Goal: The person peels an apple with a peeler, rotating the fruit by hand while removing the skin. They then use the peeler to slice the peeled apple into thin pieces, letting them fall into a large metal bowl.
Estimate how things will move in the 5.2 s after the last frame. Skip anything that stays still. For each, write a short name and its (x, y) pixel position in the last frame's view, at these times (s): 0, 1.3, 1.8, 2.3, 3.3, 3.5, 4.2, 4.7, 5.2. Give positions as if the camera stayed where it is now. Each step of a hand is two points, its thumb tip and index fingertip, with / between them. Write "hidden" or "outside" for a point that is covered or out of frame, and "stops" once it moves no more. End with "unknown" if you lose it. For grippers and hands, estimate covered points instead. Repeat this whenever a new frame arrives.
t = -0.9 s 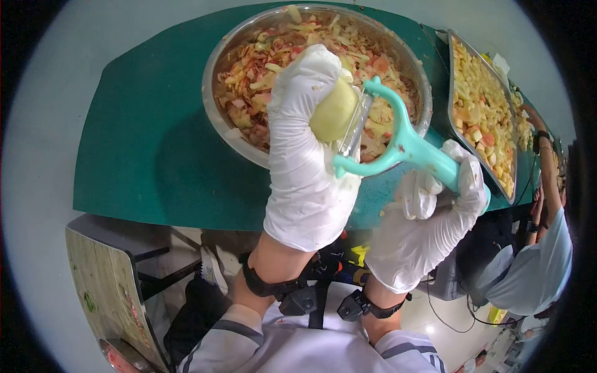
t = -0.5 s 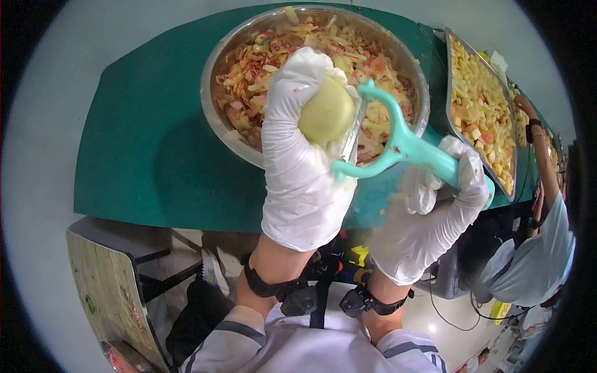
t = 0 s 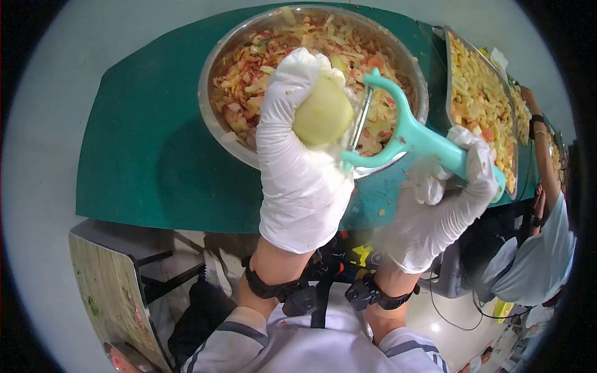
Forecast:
peeled pale green apple: (323, 114) (338, 115) (335, 112) (325, 111) (318, 114) (316, 115) (310, 116) (308, 125) (312, 130)
turquoise Y-shaped peeler: (412, 136) (427, 144) (400, 146) (425, 142) (412, 147) (407, 153) (410, 146) (411, 153) (407, 161)
left hand: (300, 83)/(301, 56) (317, 85)/(311, 67) (310, 79)/(309, 61) (293, 71)/(301, 54) (298, 83)/(306, 56) (294, 90)/(299, 54) (283, 104)/(288, 58) (279, 123)/(279, 62) (296, 137)/(285, 65)
right hand: (476, 150)/(457, 140) (491, 164)/(466, 150) (489, 166)/(468, 149) (486, 154)/(467, 144) (482, 158)/(462, 140) (476, 159)/(457, 139) (476, 150)/(458, 137) (477, 163)/(457, 149) (485, 167)/(464, 152)

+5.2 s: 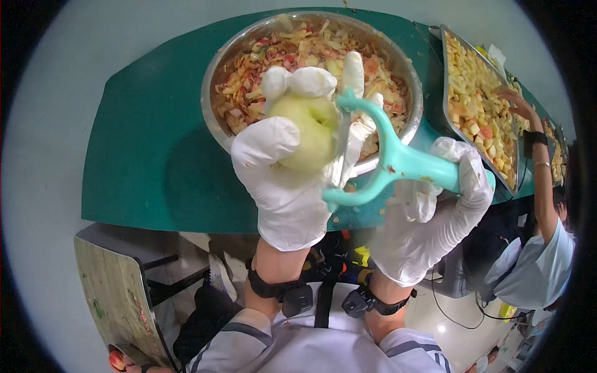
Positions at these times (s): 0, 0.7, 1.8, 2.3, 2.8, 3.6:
peeled pale green apple: (304, 132) (305, 134) (305, 102) (321, 109) (322, 110) (321, 126)
turquoise Y-shaped peeler: (397, 159) (408, 153) (430, 133) (407, 134) (412, 138) (427, 141)
left hand: (289, 139)/(278, 74) (284, 134)/(284, 82) (253, 78)/(282, 56) (306, 88)/(304, 54) (310, 91)/(309, 60) (306, 119)/(335, 44)
right hand: (474, 160)/(452, 148) (464, 153)/(458, 144) (491, 149)/(464, 130) (481, 138)/(454, 122) (474, 140)/(455, 122) (498, 143)/(475, 127)

